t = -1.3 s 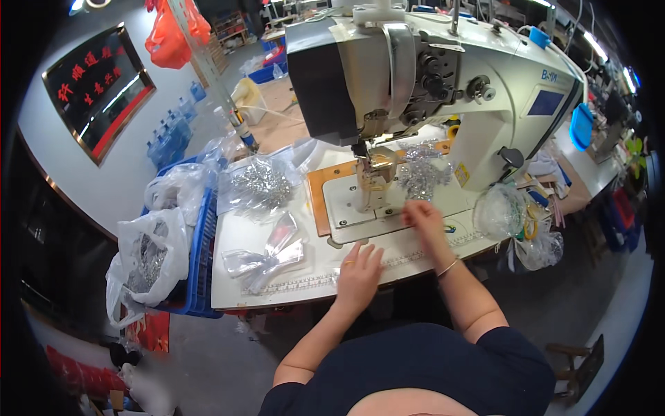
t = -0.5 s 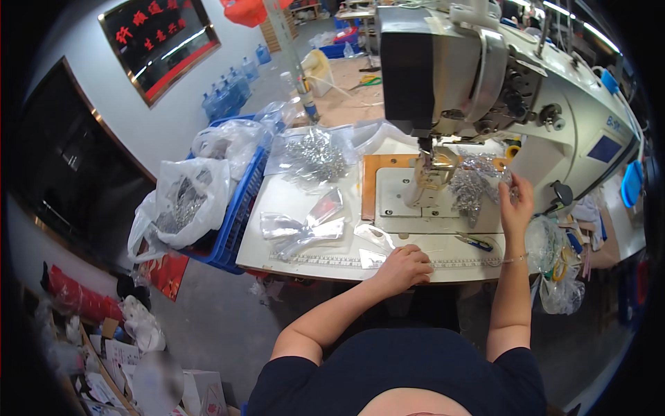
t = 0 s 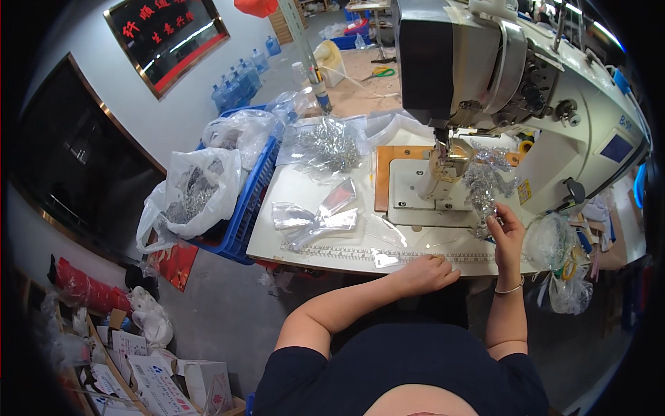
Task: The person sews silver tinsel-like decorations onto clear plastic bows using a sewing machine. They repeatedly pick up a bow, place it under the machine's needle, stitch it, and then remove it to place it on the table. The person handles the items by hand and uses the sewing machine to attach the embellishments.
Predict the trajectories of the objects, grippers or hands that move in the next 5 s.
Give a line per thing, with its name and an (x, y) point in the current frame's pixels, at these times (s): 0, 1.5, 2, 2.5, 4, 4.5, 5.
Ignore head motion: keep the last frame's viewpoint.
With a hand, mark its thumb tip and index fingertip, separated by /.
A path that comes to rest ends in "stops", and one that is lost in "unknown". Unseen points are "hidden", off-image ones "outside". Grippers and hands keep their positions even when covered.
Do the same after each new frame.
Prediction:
silver rhinestone bow decoration: (486, 224) (418, 283) (416, 282) (452, 281) (430, 283) (436, 286) (436, 282)
clear plastic bow-shaped strip: (391, 244) (391, 244) (391, 244) (393, 236) (451, 272) (460, 282) (458, 280)
left hand: (443, 277)/(446, 273) (410, 289)/(409, 282) (406, 291)/(409, 290) (405, 257)/(410, 237) (417, 273)/(426, 264) stops
right hand: (488, 219)/(491, 204) (424, 287)/(430, 271) (428, 292)/(429, 288) (462, 285)/(462, 277) (436, 282)/(438, 277) (432, 284)/(439, 278) (434, 274)/(439, 270)

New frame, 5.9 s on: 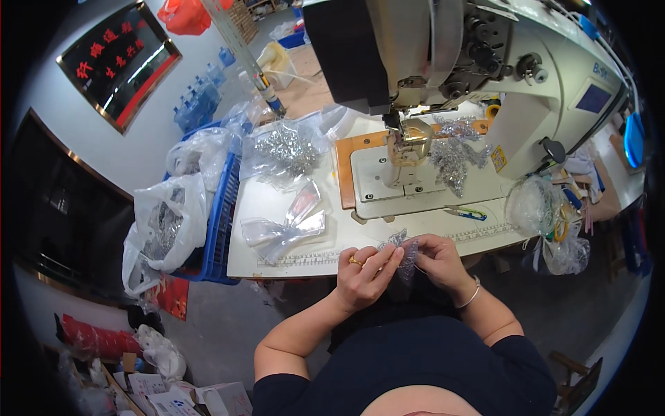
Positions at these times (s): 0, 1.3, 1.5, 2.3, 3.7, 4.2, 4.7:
silver rhinestone bow decoration: (403, 255) (394, 242) (392, 244) (381, 248) (381, 259) stops
clear plastic bow-shaped strip: (406, 261) (398, 252) (394, 255) (399, 262) (405, 266) (406, 267) (376, 270)
left hand: (385, 263)/(399, 250) (391, 257)/(390, 228) (382, 257)/(388, 229) (370, 250)/(379, 237) (374, 272)/(382, 245) (377, 272)/(384, 246) (363, 280)/(381, 248)
right hand: (411, 260)/(404, 245) (404, 245)/(408, 227) (403, 245)/(409, 230) (397, 246)/(404, 245) (395, 256)/(404, 253) (394, 255)/(406, 251) (399, 257)/(405, 255)

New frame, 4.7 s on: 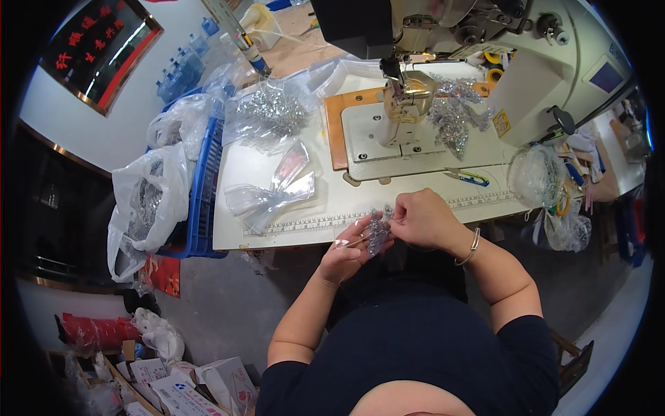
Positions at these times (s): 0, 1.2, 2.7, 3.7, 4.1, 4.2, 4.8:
silver rhinestone bow decoration: (378, 230) (379, 214) (377, 209) (389, 199) (390, 188) (389, 167) (400, 106)
clear plastic bow-shaped strip: (372, 237) (377, 226) (370, 227) (387, 216) (389, 206) (385, 186) (386, 109)
left hand: (358, 249)/(376, 213) (376, 216)/(372, 206) (378, 211)/(373, 202) (387, 208)/(383, 188) (387, 193)/(380, 176) (388, 175)/(380, 159) (389, 109)/(390, 105)
right hand: (397, 223)/(403, 221) (396, 226)/(394, 208) (386, 220)/(393, 205) (399, 203)/(402, 205) (398, 190)/(401, 190) (399, 173)/(402, 172) (418, 109)/(421, 108)

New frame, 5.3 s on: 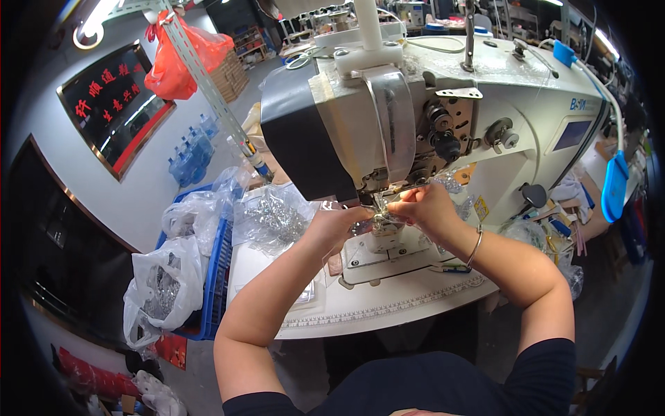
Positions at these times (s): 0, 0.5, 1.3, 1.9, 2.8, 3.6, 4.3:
silver rhinestone bow decoration: (379, 217) (377, 217) (381, 215) (380, 252) (371, 289) (370, 296) (370, 308)
clear plastic bow-shaped strip: (369, 216) (369, 219) (372, 216) (388, 252) (376, 295) (365, 312) (366, 339)
green and blue thread snips: (451, 269) (451, 269) (451, 269) (451, 269) (400, 290) (444, 285) (389, 308)
left hand: (371, 211)/(367, 204) (365, 207)/(364, 198) (364, 204)/(366, 195) (368, 260)/(368, 242) (365, 299)/(365, 281) (363, 311)/(365, 307) (369, 325)/(378, 325)
right hand: (391, 208)/(403, 213) (391, 201)/(403, 207) (390, 197)/(403, 205) (426, 250)/(430, 246) (401, 300)/(404, 283) (430, 297)/(440, 284) (399, 313)/(398, 302)

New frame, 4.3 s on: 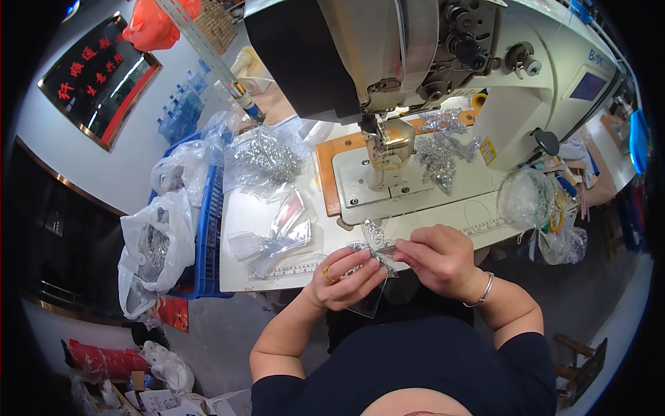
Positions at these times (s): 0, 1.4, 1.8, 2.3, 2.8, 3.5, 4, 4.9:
silver rhinestone bow decoration: (373, 251) (372, 248) (372, 248) (372, 247) (373, 247) (371, 255) (370, 266) (373, 255)
clear plastic bow-shaped strip: (369, 286) (370, 284) (371, 285) (371, 285) (371, 285) (369, 289) (374, 286) (379, 276)
green and blue thread snips: (395, 250) (396, 245) (396, 245) (397, 246) (395, 245) (402, 249) (397, 268) (395, 258)
right hand: (405, 256)/(405, 243) (408, 252)/(408, 241) (408, 253)/(407, 241) (409, 253)/(410, 241) (405, 253)/(406, 241) (411, 254)/(416, 240) (406, 275)/(406, 263) (405, 264)/(406, 252)

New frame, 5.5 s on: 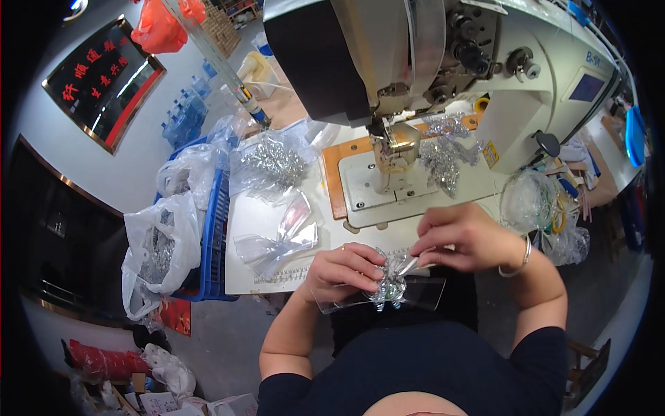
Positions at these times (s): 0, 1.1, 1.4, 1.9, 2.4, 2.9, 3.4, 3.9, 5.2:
silver rhinestone bow decoration: (390, 281) (375, 290) (374, 288) (372, 286) (374, 286) (362, 229) (384, 249) (378, 219) (378, 233)
clear plastic bow-shaped strip: (390, 292) (379, 307) (379, 307) (380, 305) (380, 305) (368, 243) (383, 257) (379, 229) (371, 224)
green and blue thread snips: (412, 262) (384, 278) (380, 276) (380, 275) (383, 275) (435, 215) (452, 217) stops
left hand: (371, 285)/(376, 286) (359, 287)/(355, 285) (357, 286)/(353, 283) (355, 285)/(352, 280) (356, 284)/(355, 278) (362, 240)/(360, 222) (369, 252)/(379, 234) (336, 255)/(342, 235) (376, 246)/(376, 225)
right hand: (424, 263)/(421, 252) (404, 277)/(400, 269) (399, 279)/(398, 268) (397, 277)/(396, 266) (399, 276)/(398, 267) (436, 217)/(439, 206) (396, 256)/(395, 243) (406, 232)/(398, 227) (379, 234)/(374, 215)

